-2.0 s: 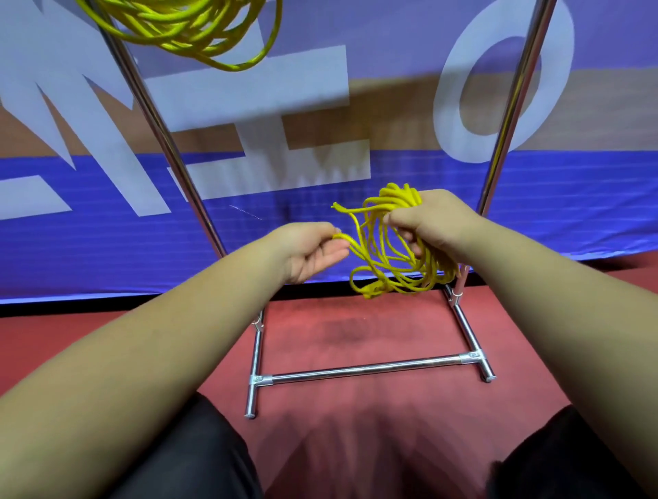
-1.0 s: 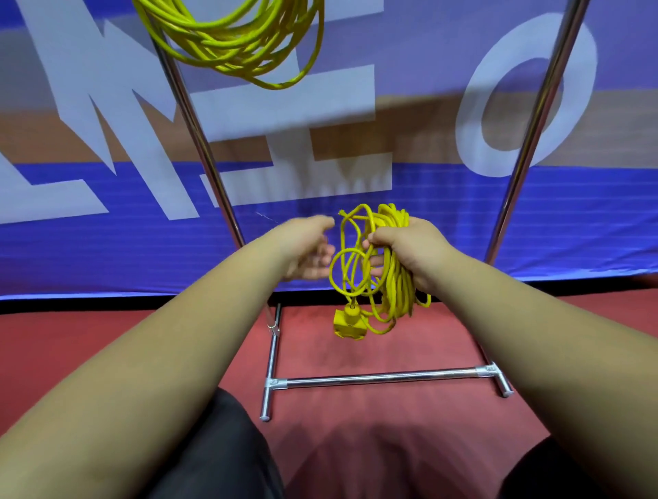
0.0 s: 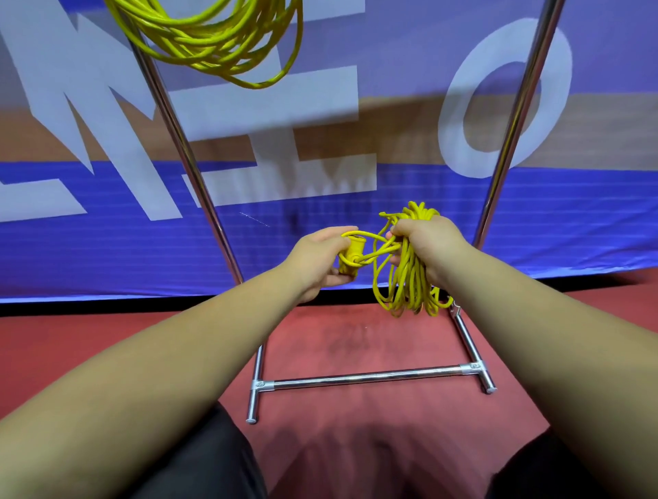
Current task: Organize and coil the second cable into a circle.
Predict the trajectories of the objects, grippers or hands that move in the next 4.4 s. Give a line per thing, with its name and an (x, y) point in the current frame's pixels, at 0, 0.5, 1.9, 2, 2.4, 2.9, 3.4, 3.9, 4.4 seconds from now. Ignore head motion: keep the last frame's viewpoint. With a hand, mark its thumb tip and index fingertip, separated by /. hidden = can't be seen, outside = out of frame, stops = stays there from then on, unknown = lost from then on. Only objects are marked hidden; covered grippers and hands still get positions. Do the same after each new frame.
yellow extension cable coil: (401, 259) (396, 252) (380, 262) (383, 261) (384, 259) (386, 255) (384, 258) (389, 256) (390, 249)
left hand: (350, 245)/(359, 232) (349, 239)/(355, 237) (336, 220)/(348, 219) (336, 216)/(345, 214) (343, 216)/(350, 209) (346, 269)/(352, 273) (375, 296)/(373, 290) (356, 256)/(362, 241) (348, 293)/(342, 286)
right hand: (393, 236)/(390, 237) (384, 231)/(386, 234) (364, 230)/(362, 234) (366, 227)/(366, 236) (368, 232)/(372, 233) (375, 215)/(377, 223) (365, 211)/(377, 226) (383, 214)/(378, 218) (389, 217)/(382, 213)

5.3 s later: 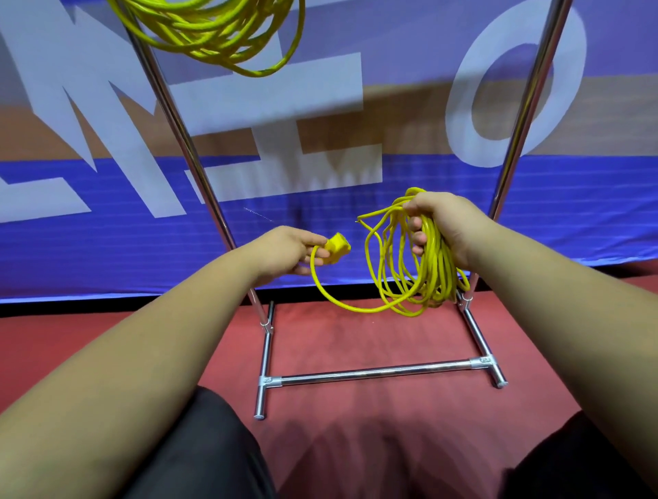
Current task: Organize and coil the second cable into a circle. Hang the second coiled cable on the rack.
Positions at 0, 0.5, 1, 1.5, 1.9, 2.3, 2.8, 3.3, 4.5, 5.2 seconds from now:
yellow extension cable coil: (416, 255) (420, 262) (390, 260) (365, 282) (374, 295) (359, 291) (382, 250) (475, 98) outside outside
left hand: (312, 251)/(330, 247) (328, 232)/(352, 222) (350, 251)/(366, 229) (340, 247)/(355, 212) (351, 274)/(363, 243) (353, 255)/(343, 248) (371, 220)/(366, 192) outside outside outside
right hand: (404, 210)/(410, 216) (407, 216)/(410, 221) (381, 228)/(384, 236) (358, 246)/(364, 249) (362, 258)/(369, 265) (349, 253)/(363, 246) (408, 204)/(415, 185) outside outside outside

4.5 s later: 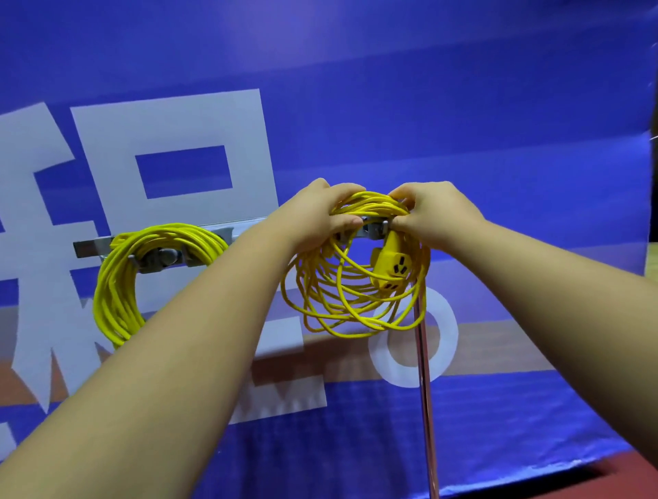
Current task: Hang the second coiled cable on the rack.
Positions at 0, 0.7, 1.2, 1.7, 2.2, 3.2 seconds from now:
left hand: (360, 216)/(362, 187) (348, 246)/(352, 188) (349, 222)/(352, 188) (349, 226)/(352, 184) (346, 217)/(355, 187) (334, 237)/(320, 203)
right hand: (389, 216)/(389, 201) (393, 212)/(393, 193) (382, 205)/(393, 197) (392, 212)/(388, 198) (391, 225)/(396, 208) (396, 228)/(397, 199)

